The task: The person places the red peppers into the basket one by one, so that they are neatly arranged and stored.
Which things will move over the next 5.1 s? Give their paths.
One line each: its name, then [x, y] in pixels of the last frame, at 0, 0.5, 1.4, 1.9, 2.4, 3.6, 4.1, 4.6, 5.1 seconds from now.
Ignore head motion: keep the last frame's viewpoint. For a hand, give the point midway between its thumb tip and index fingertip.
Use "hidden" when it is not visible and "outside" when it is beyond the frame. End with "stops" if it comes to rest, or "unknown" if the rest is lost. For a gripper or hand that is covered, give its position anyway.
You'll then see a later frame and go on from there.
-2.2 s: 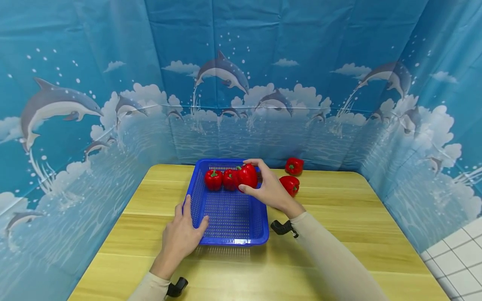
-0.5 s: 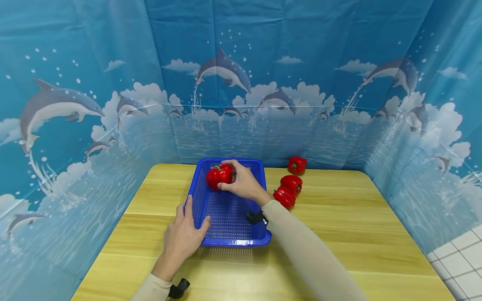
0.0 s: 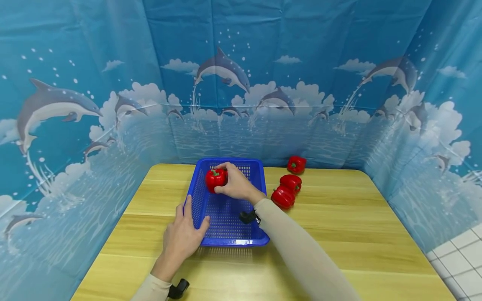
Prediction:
red bell pepper: [217, 179] [214, 185] [209, 196] stops
right hand: [223, 178] [220, 184] [216, 195] [217, 195] [217, 192] [222, 184] [228, 189] [236, 190] [249, 187]

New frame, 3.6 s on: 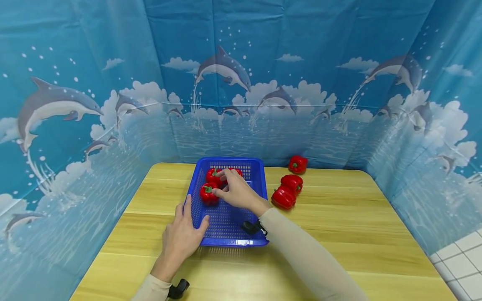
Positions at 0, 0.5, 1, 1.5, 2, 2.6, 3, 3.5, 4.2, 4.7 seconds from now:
right hand: [222, 184] [228, 188] [237, 190] [250, 187] [263, 187] [279, 190] [281, 192] [282, 195] stops

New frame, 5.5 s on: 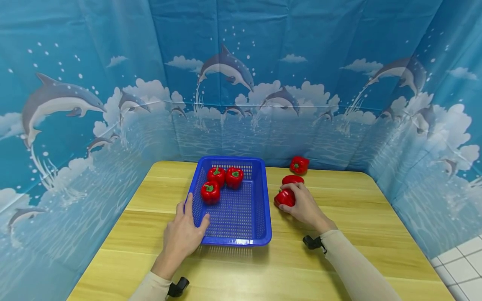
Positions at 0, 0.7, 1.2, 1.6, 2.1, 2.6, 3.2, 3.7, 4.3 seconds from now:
red bell pepper: [285, 199] [285, 199] [284, 199] [284, 200] [284, 201] [284, 199] [283, 195] [281, 192] [278, 190]
right hand: [288, 196] [289, 196] [287, 196] [287, 197] [287, 198] [288, 195] [285, 190] [283, 188] [282, 187]

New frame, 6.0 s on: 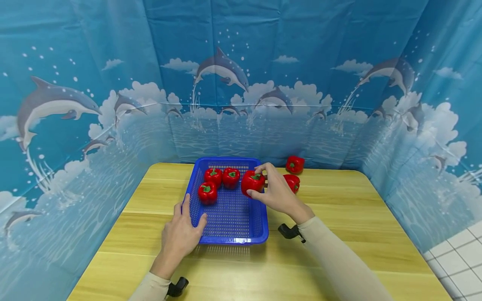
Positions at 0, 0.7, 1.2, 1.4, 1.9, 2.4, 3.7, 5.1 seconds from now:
red bell pepper: [253, 184] [241, 180] [232, 179] [228, 179] [226, 181] [226, 185] [227, 194] [226, 193]
right hand: [259, 182] [247, 178] [237, 178] [234, 178] [232, 182] [232, 183] [233, 195] [244, 190]

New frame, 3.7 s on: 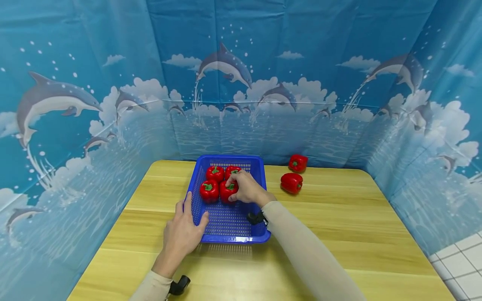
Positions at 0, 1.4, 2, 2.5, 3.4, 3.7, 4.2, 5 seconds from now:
right hand: [235, 194] [246, 189] [257, 188] [272, 189] [296, 179] stops

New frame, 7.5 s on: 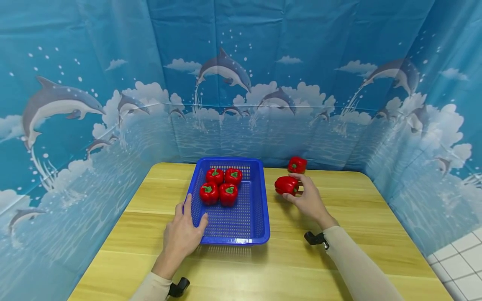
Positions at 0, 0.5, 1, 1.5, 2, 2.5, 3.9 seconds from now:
red bell pepper: [286, 186] [281, 183] [274, 183] [266, 183] [259, 183] [251, 183] [222, 193]
right hand: [293, 184] [288, 183] [280, 181] [273, 181] [264, 180] [255, 180] [225, 191]

